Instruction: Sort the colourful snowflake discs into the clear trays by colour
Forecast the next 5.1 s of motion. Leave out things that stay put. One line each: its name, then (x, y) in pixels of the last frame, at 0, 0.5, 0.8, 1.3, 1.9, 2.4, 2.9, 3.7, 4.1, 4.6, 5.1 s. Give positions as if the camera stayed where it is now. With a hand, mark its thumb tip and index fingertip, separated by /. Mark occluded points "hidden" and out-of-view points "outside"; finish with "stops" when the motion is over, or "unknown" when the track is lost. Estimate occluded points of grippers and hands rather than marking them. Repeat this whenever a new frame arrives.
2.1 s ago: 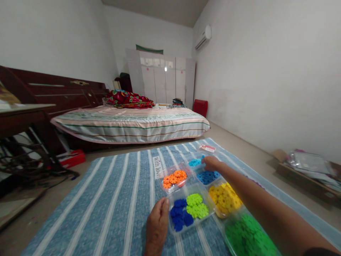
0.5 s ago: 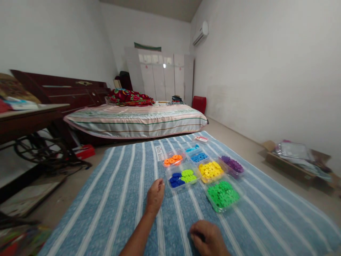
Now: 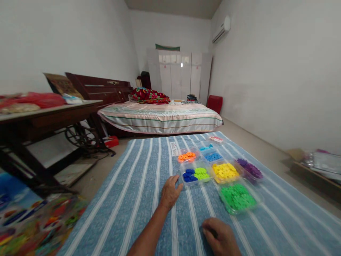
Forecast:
clear plastic tray: (196, 174) (196, 174) (196, 174) (196, 174) (193, 172) (185, 172) (169, 170) (144, 168) (138, 173) stops
small clear plastic tray: (187, 157) (187, 157) (187, 157) (187, 157) (187, 157) (187, 157) (187, 157) (187, 157) (186, 157) (152, 181) (162, 167)
left hand: (181, 184)/(181, 177) (181, 187)/(183, 184) (179, 185)/(181, 184) (176, 186)/(178, 185) (173, 184)/(174, 182) (161, 177)/(165, 176) unknown
right hand: (205, 229)/(201, 233) (205, 230)/(202, 234) (205, 229)/(204, 233) (201, 178)/(199, 187) (199, 176)/(196, 179) (190, 180)/(190, 175) unknown

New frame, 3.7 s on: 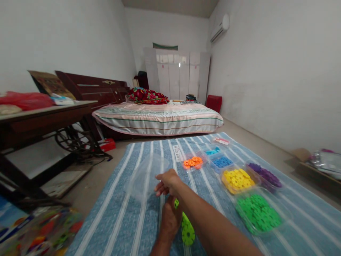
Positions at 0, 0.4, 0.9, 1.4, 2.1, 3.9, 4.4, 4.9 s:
clear plastic tray: (147, 178) (140, 185) stops
small clear plastic tray: (193, 163) (193, 163) (161, 199) (170, 177) (176, 162) (173, 158) stops
clear plastic tray: (221, 162) (221, 162) (221, 162) (221, 162) (221, 162) (180, 177) (182, 156) (187, 166)
left hand: (184, 202)/(182, 192) (182, 196)/(180, 191) (153, 188)/(165, 184) (153, 185)/(168, 183) (181, 193)/(177, 186) (158, 185)/(169, 186) (175, 187)/(175, 185) (178, 187)/(177, 187)
right hand: (155, 177)/(156, 183) (190, 172)/(189, 169) (169, 210)/(170, 216) unknown

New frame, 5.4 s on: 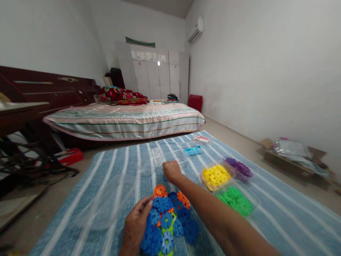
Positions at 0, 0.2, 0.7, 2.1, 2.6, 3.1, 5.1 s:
clear plastic tray: (216, 177) (216, 177) (213, 179) hidden (143, 165) (197, 163) (207, 176)
clear plastic tray: (235, 201) (235, 201) (235, 201) (235, 201) (235, 201) (235, 201) (179, 165)
right hand: (164, 170)/(165, 169) (162, 172)/(164, 167) (210, 174)/(214, 173) unknown

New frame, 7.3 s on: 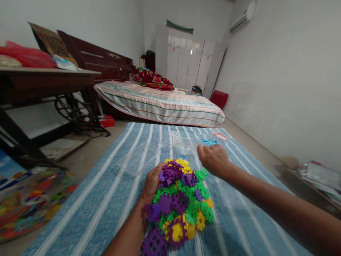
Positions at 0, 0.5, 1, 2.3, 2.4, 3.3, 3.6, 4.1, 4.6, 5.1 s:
small clear plastic tray: (209, 142) (209, 142) (209, 142) (184, 152) (180, 151) (222, 146) (220, 149) hidden hidden hidden
left hand: (162, 164)/(168, 165) (166, 165)/(168, 166) (164, 165)/(166, 167) (160, 165)/(165, 163) (158, 165)/(165, 163) (166, 168)/(168, 165) (167, 167)/(168, 166) (173, 170)/(170, 166) (178, 172)/(176, 165) (188, 192)/(189, 168)

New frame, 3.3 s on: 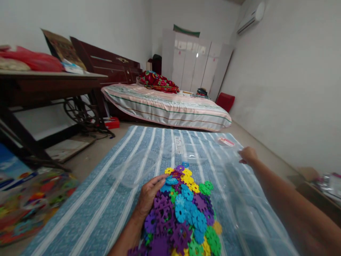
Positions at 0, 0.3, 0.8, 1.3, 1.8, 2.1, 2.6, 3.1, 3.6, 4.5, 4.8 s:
pile of colourful snowflake discs: (180, 215) (180, 215) (173, 221) (173, 218) (175, 226) (178, 227) (172, 228) (176, 221) (181, 220) (177, 225) (175, 221)
left hand: (166, 180)/(169, 176) (168, 180)/(169, 177) (174, 184)/(171, 178) (180, 189)/(178, 178) (190, 215)/(192, 183) (177, 236)/(183, 199) outside/(155, 253) (178, 204)/(171, 178) (185, 187)/(184, 166) (180, 192)/(175, 184) (187, 196)/(187, 192)
right hand: (239, 150)/(239, 153) (214, 187)/(213, 176) (187, 245)/(197, 201) (179, 212)/(191, 179) (188, 188)/(185, 171) (190, 190)/(181, 175) (179, 178)/(183, 174) (178, 179)/(177, 187) (183, 186)/(176, 182) (200, 227)/(202, 207) (184, 221)/(191, 196)

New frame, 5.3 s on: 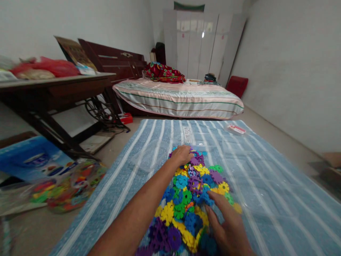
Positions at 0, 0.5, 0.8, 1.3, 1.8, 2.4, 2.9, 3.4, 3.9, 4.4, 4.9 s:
pile of colourful snowflake discs: (188, 201) (187, 202) (186, 205) (183, 204) (186, 192) (188, 186) (187, 192) (188, 193) (188, 188) stops
left hand: (193, 155)/(191, 154) (195, 168)/(189, 167) (191, 185)/(190, 181) outside/(161, 228) (189, 222)/(180, 192) (188, 202)/(184, 183) (176, 204)/(165, 184) (173, 198)/(164, 184) (186, 209)/(180, 189) (187, 212)/(183, 194) (187, 214)/(183, 197)
right hand: (208, 209)/(205, 195) (206, 195)/(206, 181) (194, 190)/(191, 176) (203, 172)/(205, 166) (198, 221)/(199, 193) (198, 202)/(201, 179) (210, 201)/(213, 184) unknown

